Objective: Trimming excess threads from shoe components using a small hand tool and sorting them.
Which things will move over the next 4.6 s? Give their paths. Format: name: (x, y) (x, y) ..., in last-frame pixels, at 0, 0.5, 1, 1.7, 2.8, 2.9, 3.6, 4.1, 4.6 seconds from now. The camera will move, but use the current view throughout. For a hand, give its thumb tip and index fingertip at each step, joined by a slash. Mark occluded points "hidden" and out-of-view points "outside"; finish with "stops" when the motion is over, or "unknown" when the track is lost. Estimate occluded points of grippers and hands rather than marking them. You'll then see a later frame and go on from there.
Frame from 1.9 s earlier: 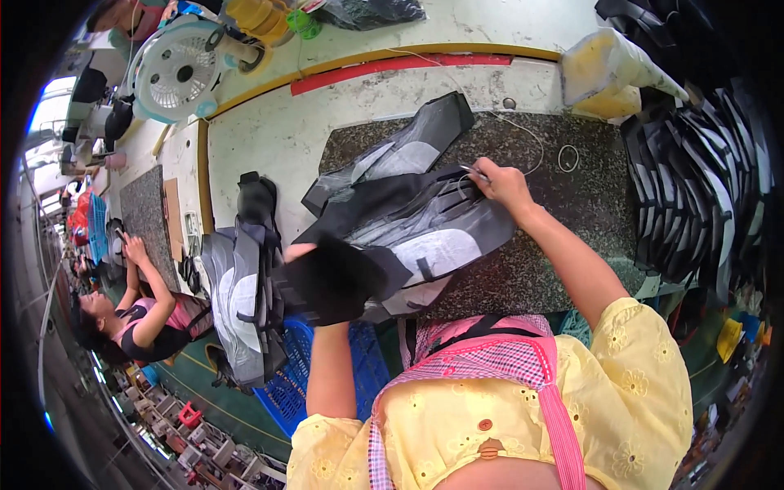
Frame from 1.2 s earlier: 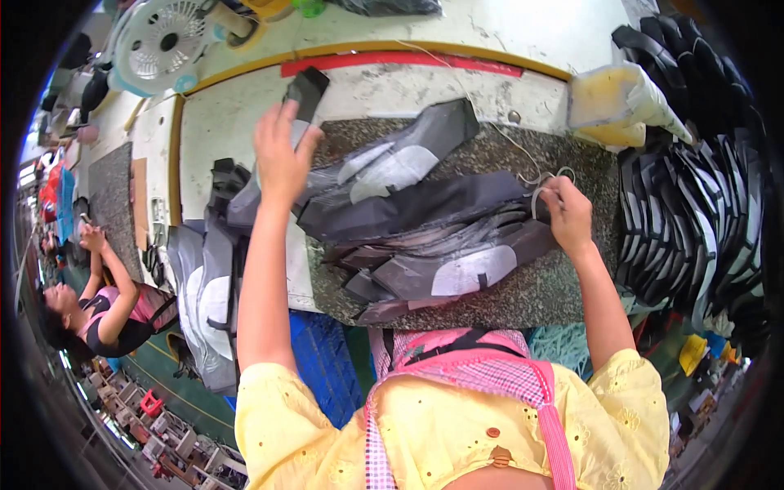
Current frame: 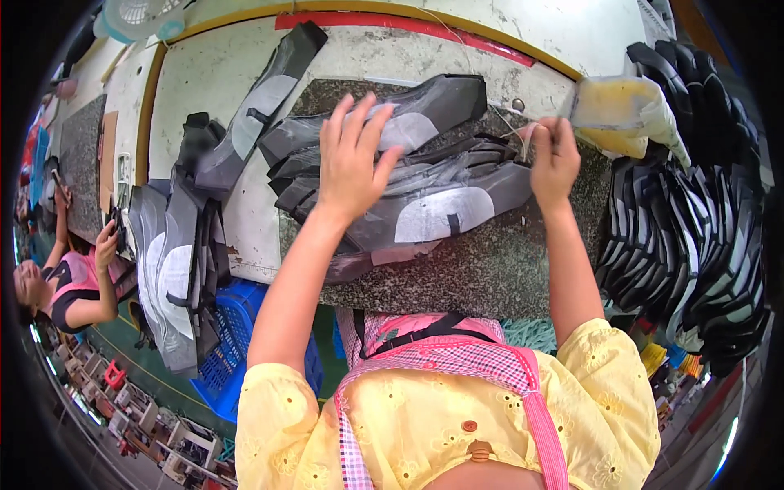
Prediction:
metal thread snips: (529, 138) (470, 134) (462, 134) (529, 196) (439, 247) (436, 245) (445, 236) (473, 207) (518, 229)
long white cord: (505, 120) (501, 121) (503, 124) (512, 149) (482, 203) (482, 203) (495, 182) (507, 166) (507, 165)
bunch of black and grey shoe uppers: (426, 214) (401, 220) (416, 257) (404, 236) (396, 242) (396, 242) stops
left hand: (403, 154)/(395, 114) (477, 198)/(455, 176) (458, 313)/(456, 301) (420, 254)/(408, 234) (356, 257)/(352, 267) (357, 253)/(350, 261) (393, 264)/(398, 246) (437, 254)/(446, 231) (459, 223)/(459, 213)
right hand: (526, 124)/(526, 127) (464, 148)/(470, 153) (456, 147)/(461, 149) (516, 185)/(518, 186) (441, 248)/(438, 241) (438, 250)/(437, 242) (453, 244)/(454, 234) (471, 214)/(482, 210) (504, 226)/(519, 209)

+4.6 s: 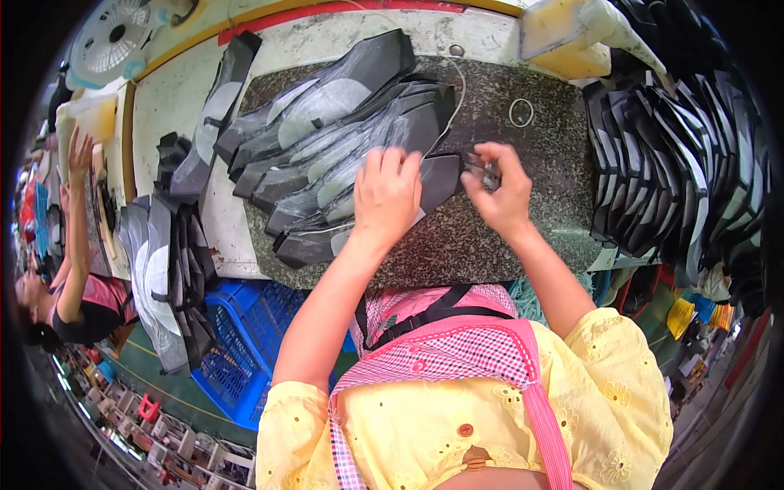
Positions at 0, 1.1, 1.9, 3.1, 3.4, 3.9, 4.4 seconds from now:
metal thread snips: (484, 173) (449, 168) (418, 223) (407, 168) (419, 152) (419, 151) (401, 144)
long white cord: (456, 108) (457, 108) (411, 267) (364, 120) (391, 113) (386, 112) (372, 102)
left hand: (419, 178)/(416, 168) (440, 142)/(436, 137) (389, 302)/(388, 305) (319, 222)/(317, 209) (341, 228)/(337, 204) (343, 232)/(343, 207) (366, 203)/(365, 178)
right hand: (468, 173)/(479, 150) (448, 171)/(455, 162) (420, 238)/(420, 231) (393, 175)/(403, 168) (412, 155)/(415, 149) (416, 159)/(421, 154) (401, 149)/(408, 138)

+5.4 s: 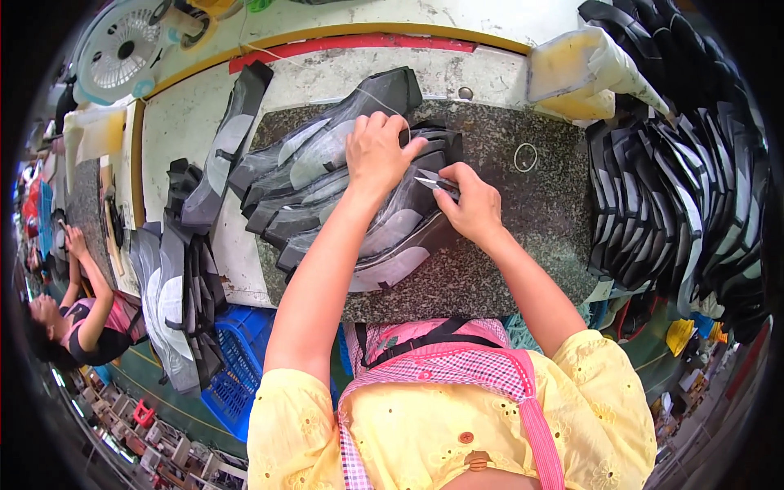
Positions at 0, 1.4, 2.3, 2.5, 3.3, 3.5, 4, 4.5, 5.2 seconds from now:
metal thread snips: (437, 184) (413, 180) (411, 164) (407, 155) (438, 167) (431, 158) (448, 214) (389, 174) (397, 172)
long white cord: (382, 103) (411, 109) (400, 111) (398, 109) (374, 98) (373, 95) (383, 142) (374, 124) (383, 129)
left hand: (412, 141)/(401, 129) (312, 232)/(308, 237) (396, 213)/(389, 190) (405, 205)/(395, 179) (430, 124)/(420, 125) (427, 119)/(421, 119) (495, 283)/(499, 284) (304, 205)/(302, 219) (317, 218)/(307, 207)
right hand: (438, 190)/(448, 170) (403, 195)/(409, 187) (407, 171)/(414, 161) (407, 164)/(416, 154) (437, 177)/(448, 161) (429, 166)/(438, 153) (452, 223)/(439, 183) (389, 185)/(393, 175) (396, 181)/(396, 169)

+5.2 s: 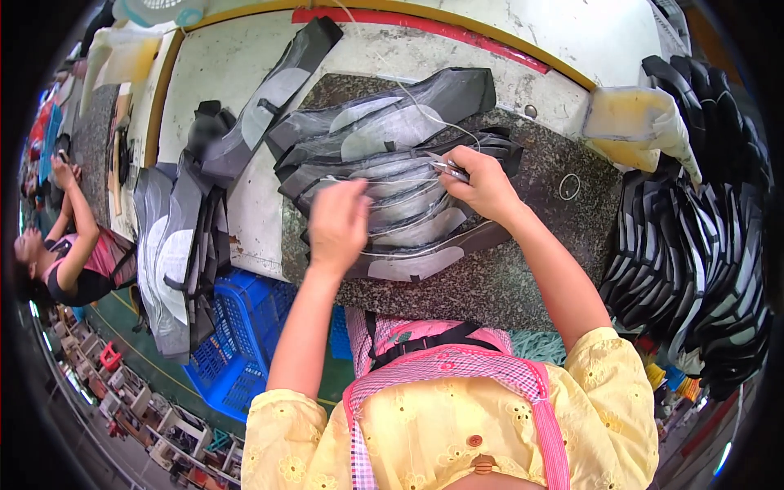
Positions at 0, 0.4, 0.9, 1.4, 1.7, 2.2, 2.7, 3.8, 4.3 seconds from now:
metal thread snips: (450, 169) (454, 152) (459, 138) (502, 176) (491, 160) (489, 154) (489, 155) (393, 168) (387, 147)
long white cord: (443, 122) (455, 105) (446, 92) (452, 87) (439, 77) (439, 76) (399, 81) (382, 50) (382, 50)
bunch of black and grey shoe uppers: (407, 229) (407, 229) (407, 229) (407, 229) (407, 229) (407, 229) (407, 229) (409, 231) (434, 283)
left hand: (356, 196)/(348, 183) (431, 196)/(433, 167) (442, 191)/(438, 163) (486, 124)/(472, 118) (496, 130)/(484, 125) (498, 139)/(488, 134) (423, 100)/(416, 104) (403, 256)/(372, 194) (439, 310)/(419, 275)
right hand: (447, 178)/(449, 166) (460, 162)/(470, 154) (463, 149)/(475, 141) (496, 184)/(513, 163) (489, 170)/(498, 157) (482, 162)/(483, 155) (486, 159)/(492, 147) (394, 187)/(400, 169) (397, 187)/(399, 164)

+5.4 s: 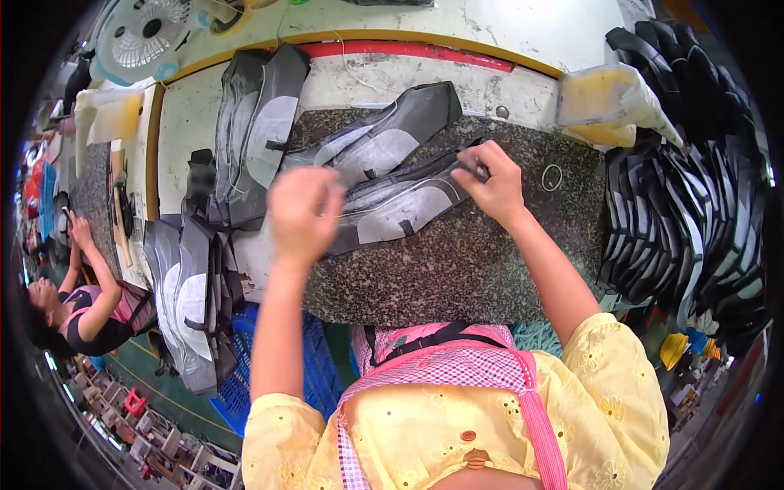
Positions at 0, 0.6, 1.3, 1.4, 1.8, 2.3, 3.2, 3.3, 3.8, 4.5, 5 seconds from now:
metal thread snips: (472, 169) (448, 180) (439, 166) (442, 168) (454, 138) (442, 155) (446, 143) (403, 142) (469, 281) (432, 259) (424, 227)
long white cord: (353, 76) (353, 76) (353, 76) (353, 76) (353, 76) (353, 76) (353, 76) (353, 76) (396, 153) (395, 177) (396, 149)
black and grey shoe upper: (394, 214) (387, 217) (404, 246) stops
small stack of black and grey shoe uppers: (368, 147) (368, 147) (368, 147) (368, 147) (368, 147) (359, 154) (372, 193) (379, 188) (368, 188) stops
left hand: (325, 186)/(317, 170) (408, 226)/(406, 208) (426, 215)/(422, 184) (426, 215)/(423, 185) (427, 214)/(421, 187) (342, 205)/(313, 164) (353, 212)/(337, 192) (360, 170)/(350, 163) (489, 286)/(486, 283) (375, 266)/(362, 239) (334, 244)/(330, 254)
right hand: (459, 171)/(468, 161) (444, 187)/(450, 178) (445, 170)/(447, 159) (446, 170)/(448, 160) (464, 144)/(471, 135) (449, 163)/(447, 144) (433, 150)/(439, 133) (402, 145)/(407, 128) (450, 266)/(428, 249) (420, 258)/(415, 253) (423, 227)/(415, 223)

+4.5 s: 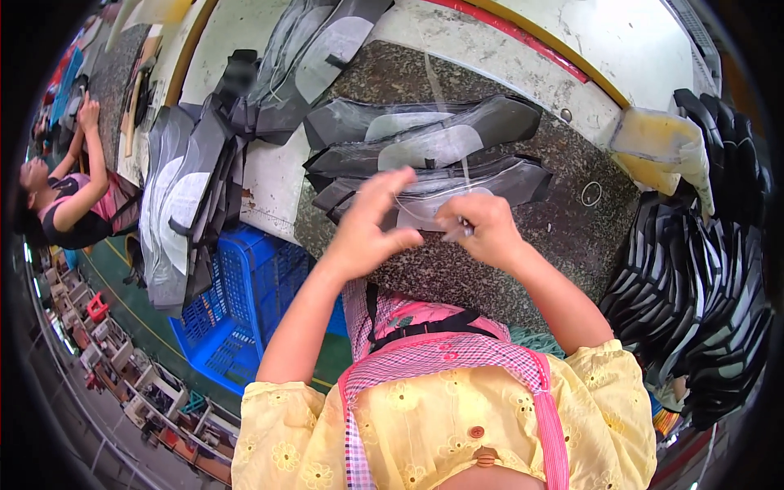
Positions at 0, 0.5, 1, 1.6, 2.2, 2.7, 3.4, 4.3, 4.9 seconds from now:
metal thread snips: (464, 227) (463, 194) (454, 185) (465, 203) (492, 201) (489, 184) (499, 190) (517, 131) (515, 163)
long white cord: (451, 135) (457, 111) (452, 108) (486, 120) (474, 121) (471, 111) (511, 122) (508, 148) (519, 112)
left hand: (408, 212)/(402, 180) (364, 181)/(355, 190) (348, 168)/(328, 178) (398, 201)/(396, 169) (363, 169)/(362, 178) (359, 168)/(350, 172) (406, 199)/(404, 168) (471, 194)/(470, 162) (516, 142)/(505, 135)
right hand: (451, 222)/(449, 214) (461, 194)/(456, 186) (451, 186)/(452, 178) (480, 193)/(481, 189) (485, 197)/(491, 194) (475, 188)/(482, 183) (504, 183)/(508, 178) (527, 139)/(536, 134) (512, 172)/(523, 160)

